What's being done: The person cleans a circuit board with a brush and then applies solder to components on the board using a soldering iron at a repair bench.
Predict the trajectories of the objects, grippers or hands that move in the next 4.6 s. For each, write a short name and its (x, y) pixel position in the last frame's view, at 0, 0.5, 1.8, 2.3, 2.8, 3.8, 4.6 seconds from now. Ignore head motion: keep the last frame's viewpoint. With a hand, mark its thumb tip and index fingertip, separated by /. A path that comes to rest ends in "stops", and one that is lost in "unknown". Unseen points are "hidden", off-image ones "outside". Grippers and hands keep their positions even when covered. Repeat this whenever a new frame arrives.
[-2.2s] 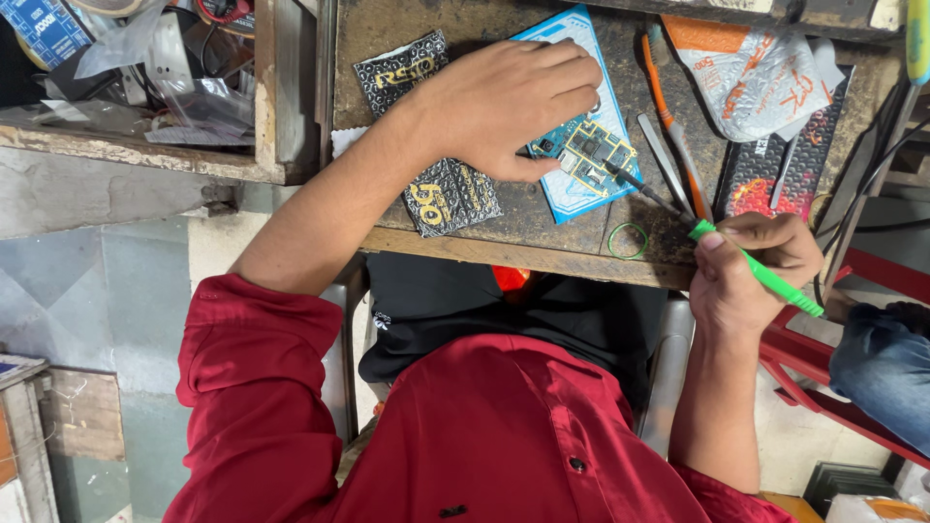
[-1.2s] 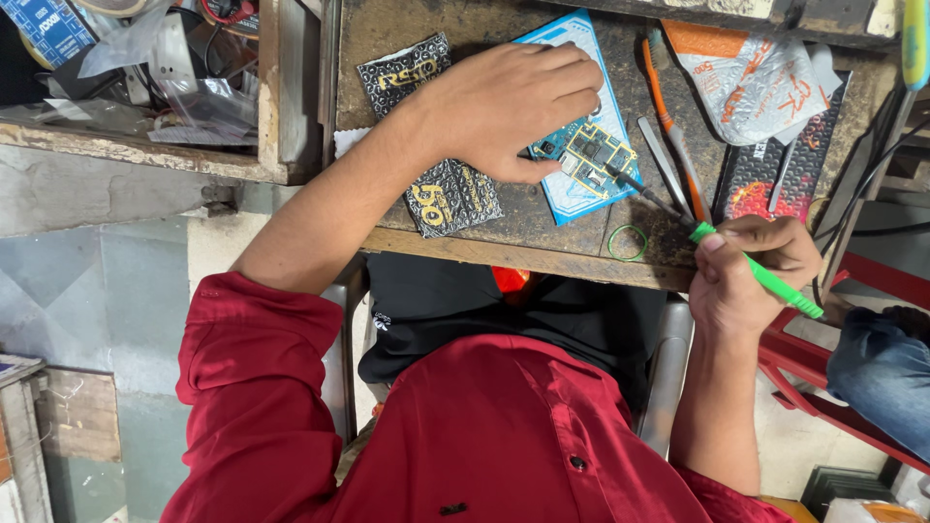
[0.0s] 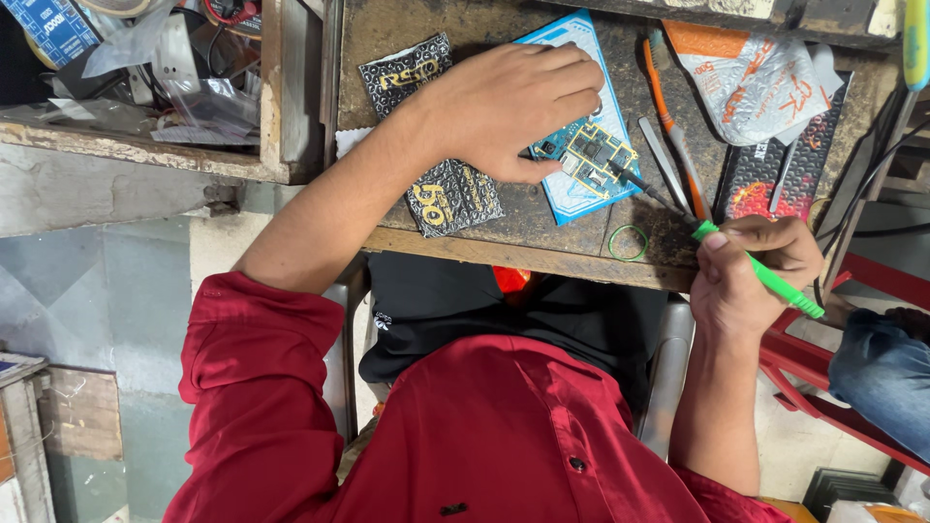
green-handled soldering iron: (718, 241) (717, 243) (718, 241) (725, 261) (685, 244) stops
right hand: (720, 237)/(739, 255) (720, 236)/(740, 256) (713, 232)/(737, 250) (728, 246)/(752, 251) (681, 233)/(705, 248) stops

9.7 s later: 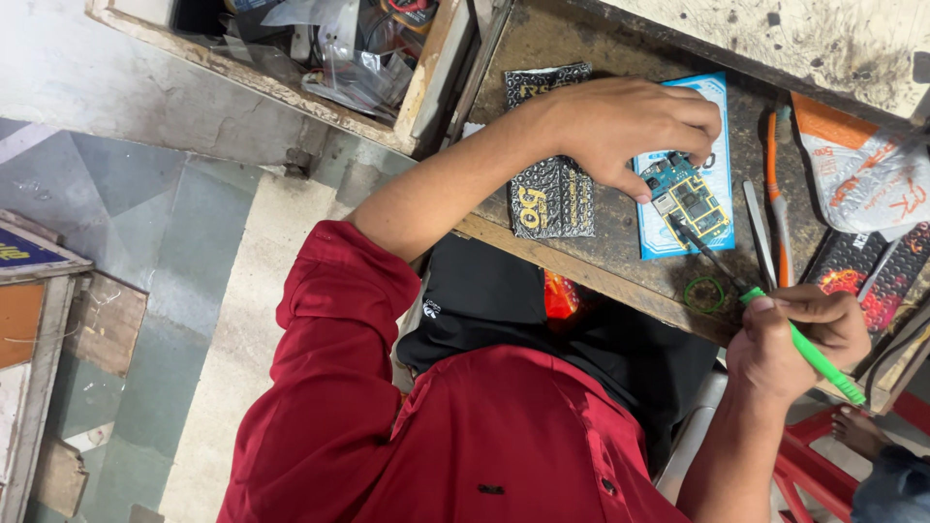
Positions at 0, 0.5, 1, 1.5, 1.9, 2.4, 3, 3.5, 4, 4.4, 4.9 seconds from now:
green-handled soldering iron: (767, 312) (808, 322) (799, 318) (799, 319) (830, 312) (851, 309) (810, 318) (798, 311) stops
blue phone circuit board: (686, 200) (685, 198) (681, 193) (698, 187) (705, 191) (722, 206) stops
blue and white HIKO packet: (682, 167) (682, 167) (682, 167) (682, 167) (682, 167) (704, 176) (699, 176) (700, 172) stops
left hand: (635, 203)/(692, 162) (636, 192)/(691, 161) (641, 177)/(702, 153) (676, 160)/(699, 128) (704, 173)/(697, 148) (701, 214)/(740, 148) (672, 258)/(758, 152) (674, 252)/(764, 150) (673, 247)/(767, 148) (668, 242)/(765, 150) (665, 240)/(769, 146)
right hand: (768, 300)/(787, 329) (823, 312)/(839, 330) (811, 311)/(833, 323) (813, 313)/(827, 327) (843, 314)/(854, 332) (854, 313)/(869, 327) (828, 310)/(841, 339) (808, 299)/(820, 328) (807, 297)/(822, 326) (804, 297)/(817, 327) (809, 300)/(824, 324)

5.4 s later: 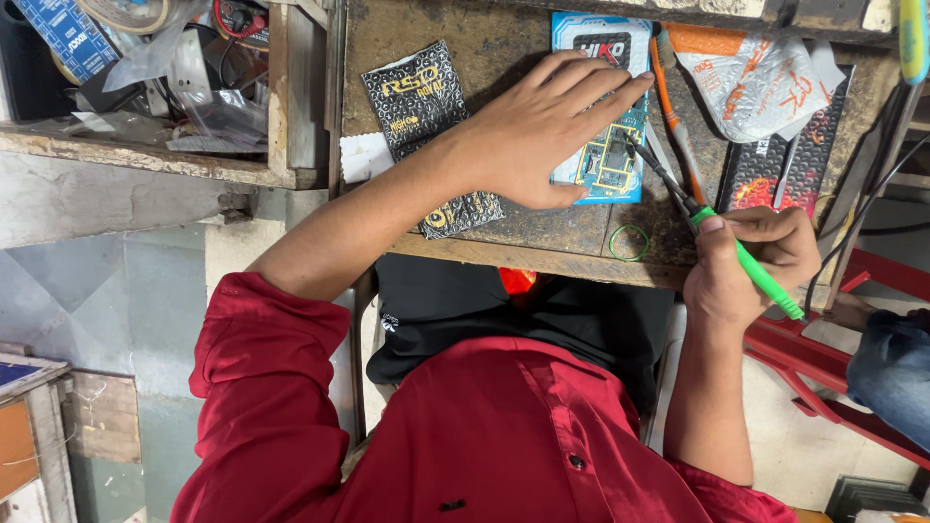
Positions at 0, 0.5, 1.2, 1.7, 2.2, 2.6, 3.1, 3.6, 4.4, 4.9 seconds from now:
green-handled soldering iron: (715, 230) (707, 228) (700, 233) (698, 231) (694, 234) (693, 233) (689, 232) (653, 244) (664, 231) (664, 232)
right hand: (717, 218)/(739, 242) (713, 219)/(735, 241) (702, 223)/(725, 246) (700, 219)/(723, 245) (694, 222)/(719, 250) (693, 222)/(716, 249) (688, 224)/(714, 252) (641, 242)/(672, 263) (654, 226)/(683, 253) (655, 226)/(683, 255)

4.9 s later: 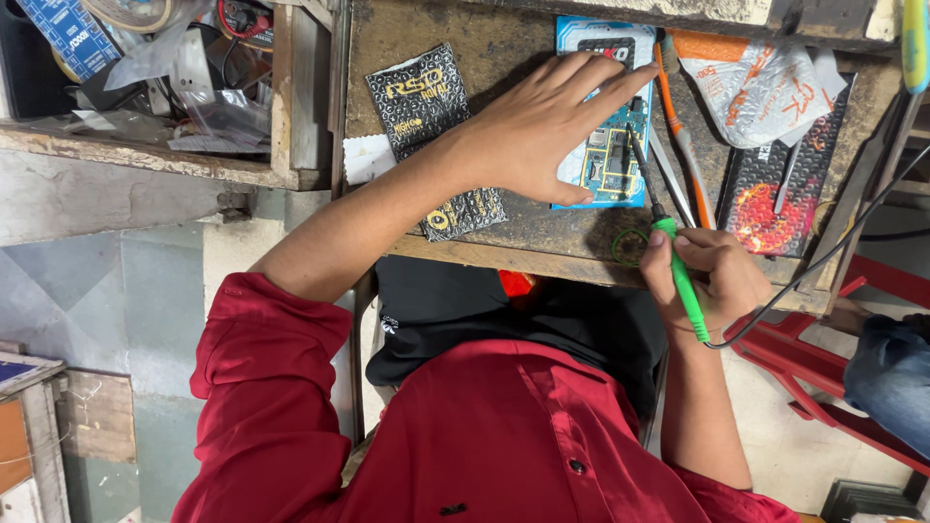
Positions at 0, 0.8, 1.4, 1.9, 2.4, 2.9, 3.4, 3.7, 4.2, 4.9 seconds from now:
green-handled soldering iron: (667, 234) (667, 236) (667, 236) (665, 234) (691, 233) (814, 228) (757, 194) (750, 206) (735, 216) (736, 216)
blue phone circuit board: (613, 151) (614, 152) (615, 152) (612, 151) (613, 151) (597, 156) (593, 152) (591, 157) stops
blue and white HIKO packet: (603, 113) (604, 114) (604, 114) (602, 114) (602, 115) (600, 119) (597, 121) (593, 126) stops
left hand: (578, 192)/(647, 65) (579, 193)/(647, 67) (579, 194)/(645, 66) (578, 193)/(642, 66) (577, 196)/(642, 65) (545, 183)/(635, 65) (537, 190)/(628, 78) (536, 196)/(624, 83) stops
right hand: (658, 227)/(686, 257) (657, 229)/(685, 257) (658, 230)/(686, 258) (657, 232)/(687, 255) (685, 229)/(716, 246) (818, 234)/(830, 229) (763, 201)/(786, 200) (736, 201)/(774, 200) (711, 203)/(749, 202) (710, 210)/(747, 208)

